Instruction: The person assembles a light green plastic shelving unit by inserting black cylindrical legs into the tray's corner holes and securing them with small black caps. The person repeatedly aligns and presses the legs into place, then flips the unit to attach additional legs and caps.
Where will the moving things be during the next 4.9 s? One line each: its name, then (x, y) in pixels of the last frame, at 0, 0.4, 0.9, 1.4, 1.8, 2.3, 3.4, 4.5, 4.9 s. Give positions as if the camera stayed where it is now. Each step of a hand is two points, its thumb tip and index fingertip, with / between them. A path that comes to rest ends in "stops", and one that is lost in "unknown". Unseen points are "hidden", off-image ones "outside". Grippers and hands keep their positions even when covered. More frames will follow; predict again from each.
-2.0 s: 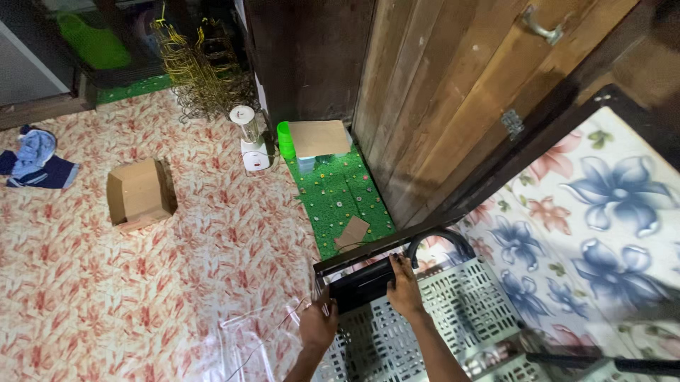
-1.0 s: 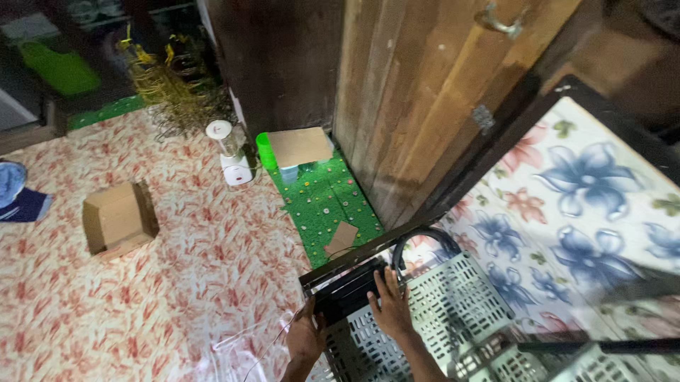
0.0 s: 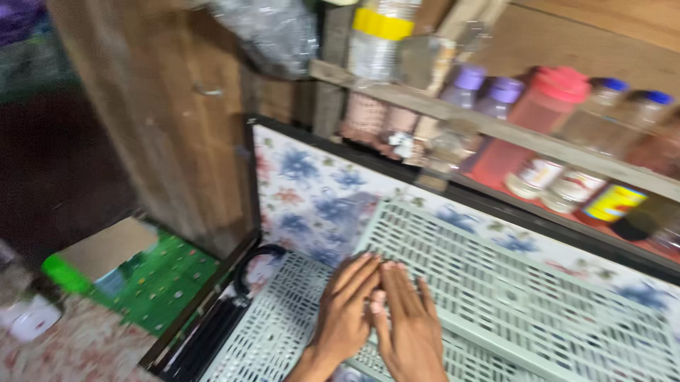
light green perforated plastic tray: (510, 295) (510, 295) (510, 295) (510, 295) (506, 300) (507, 297) (523, 299) (535, 303) (533, 303)
left hand: (376, 291)/(380, 266) (395, 293)/(399, 272) (399, 296)/(403, 275) (412, 264)/(399, 246) (425, 228)/(406, 204) (426, 234)/(404, 200) outside outside outside
right hand: (376, 302)/(387, 268) (444, 335)/(452, 300) outside outside (667, 340)/(656, 317) (666, 331)/(654, 310) outside outside outside

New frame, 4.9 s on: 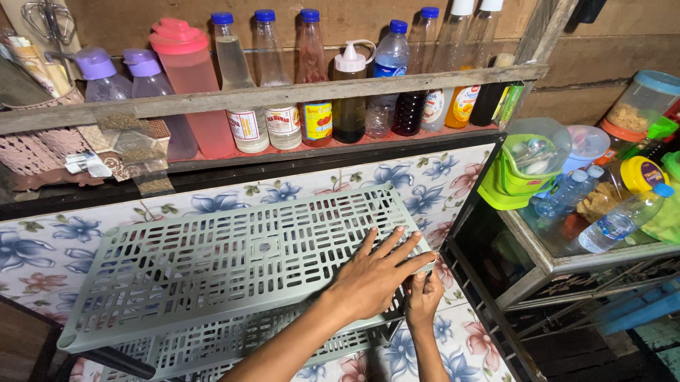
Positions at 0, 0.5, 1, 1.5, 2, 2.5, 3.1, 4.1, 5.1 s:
black cylindrical leg: (397, 320) (398, 321) (397, 320) (397, 319) (401, 314) (403, 307) (409, 300) (398, 304) (381, 308)
left hand: (382, 293)/(430, 255) (381, 284)/(427, 257) (381, 284)/(425, 257) (382, 283)/(426, 256) (383, 281)/(426, 257) (384, 278)/(423, 256) (381, 279)/(422, 255) (380, 285)/(411, 243) (187, 338)/(186, 289)
right hand: (420, 274)/(414, 263) (420, 271)/(411, 272) (421, 271)/(409, 270) (423, 270)/(408, 273) (418, 272)/(408, 273) (418, 275)/(410, 282) (409, 270)/(409, 278) (398, 281)/(437, 259) (287, 322)/(313, 276)

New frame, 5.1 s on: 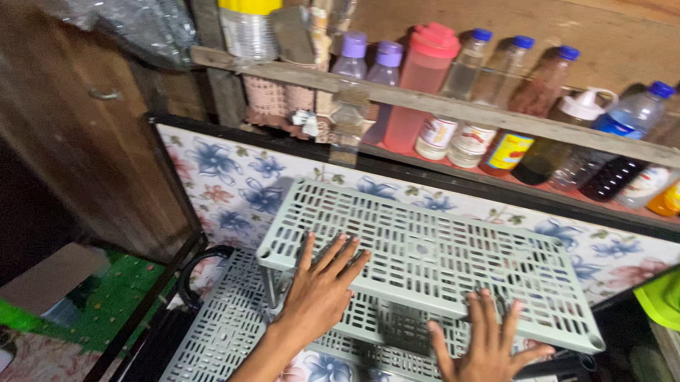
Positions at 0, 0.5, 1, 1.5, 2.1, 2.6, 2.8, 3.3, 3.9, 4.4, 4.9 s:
light green perforated plastic tray: (422, 249) (409, 247) (397, 244) (400, 243) (402, 242) (404, 244) (405, 243) (409, 241) (410, 242) (413, 243) (417, 246)
black cylindrical leg: (271, 286) (265, 272) (275, 273) (279, 274) (275, 273) (274, 274) (274, 273) (274, 273) (274, 275) (273, 271) hidden
left hand: (349, 294)/(366, 255) (275, 268)/(256, 232) (271, 265)/(266, 239) (278, 264)/(263, 244) (273, 258)/(274, 255) (271, 255)/(275, 256) (271, 254)/(276, 253) (271, 253)/(279, 254) (271, 255)/(278, 252) (271, 256)/(270, 245) (278, 256)/(286, 239)
right hand: (433, 326)/(474, 297) (322, 290)/(325, 263) (296, 275)/(299, 251) (296, 272)/(299, 251) (296, 268)/(299, 249) (297, 266)/(299, 248) (297, 265)/(299, 246) (297, 262)/(300, 244) (296, 262)/(299, 244) (296, 265)/(298, 247) (316, 283)/(324, 252)

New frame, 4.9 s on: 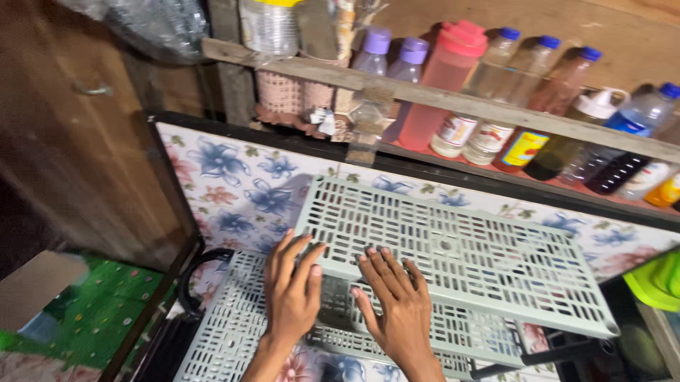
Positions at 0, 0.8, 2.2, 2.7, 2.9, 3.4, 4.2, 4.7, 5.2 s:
left hand: (316, 265)/(322, 246) (324, 267)/(328, 250) (314, 198)/(323, 174) (322, 218)/(331, 188) (322, 218)/(329, 189) (325, 209)/(328, 184) (311, 195)/(316, 176) stops
right hand: (356, 290)/(364, 257) (565, 323)/(559, 301) (440, 289)/(442, 254) (332, 217)/(336, 193) (330, 192)/(338, 174) (331, 188)/(337, 180) stops

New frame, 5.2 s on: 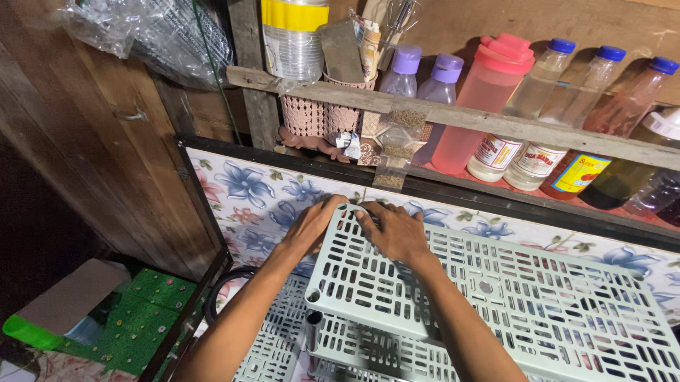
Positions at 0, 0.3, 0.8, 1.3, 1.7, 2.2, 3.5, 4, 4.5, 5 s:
light green perforated plastic tray: (486, 288) (486, 286) (489, 285) (488, 286) (487, 287) (486, 287) (478, 289) (465, 285) (451, 282) (475, 283)
left hand: (337, 222)/(342, 204) (345, 226)/(352, 204) (345, 218)/(358, 207) (338, 215)/(355, 205) (337, 225)/(351, 198) (336, 225)/(351, 196) (367, 234)/(359, 207) (387, 247)/(363, 208) (546, 305)/(515, 248) (644, 313)/(621, 266)
right hand: (360, 214)/(365, 210) (362, 211)/(365, 208) (364, 206)/(365, 205) (365, 207)/(365, 208) (365, 208)/(365, 208) (364, 208)/(365, 209) (462, 259)/(453, 232) (603, 297)/(596, 267) (619, 301)/(613, 272) (652, 307)/(668, 266)

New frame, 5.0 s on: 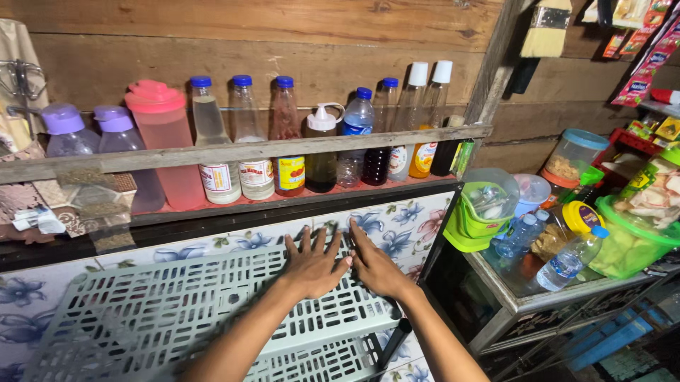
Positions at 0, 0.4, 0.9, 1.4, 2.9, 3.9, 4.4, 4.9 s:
left hand: (349, 259)/(337, 230) (358, 257)/(348, 228) (360, 255)/(348, 227) (361, 251)/(349, 225) (366, 242)/(354, 221) (363, 240)/(354, 220) (360, 244)/(353, 226) (359, 243)/(352, 226)
right hand: (350, 253)/(352, 219) (376, 239)/(377, 219) (361, 258)/(365, 231) (354, 254)/(350, 237) (349, 258)/(346, 241) (350, 259)/(348, 242) (346, 248)/(346, 230) (348, 254)/(349, 235)

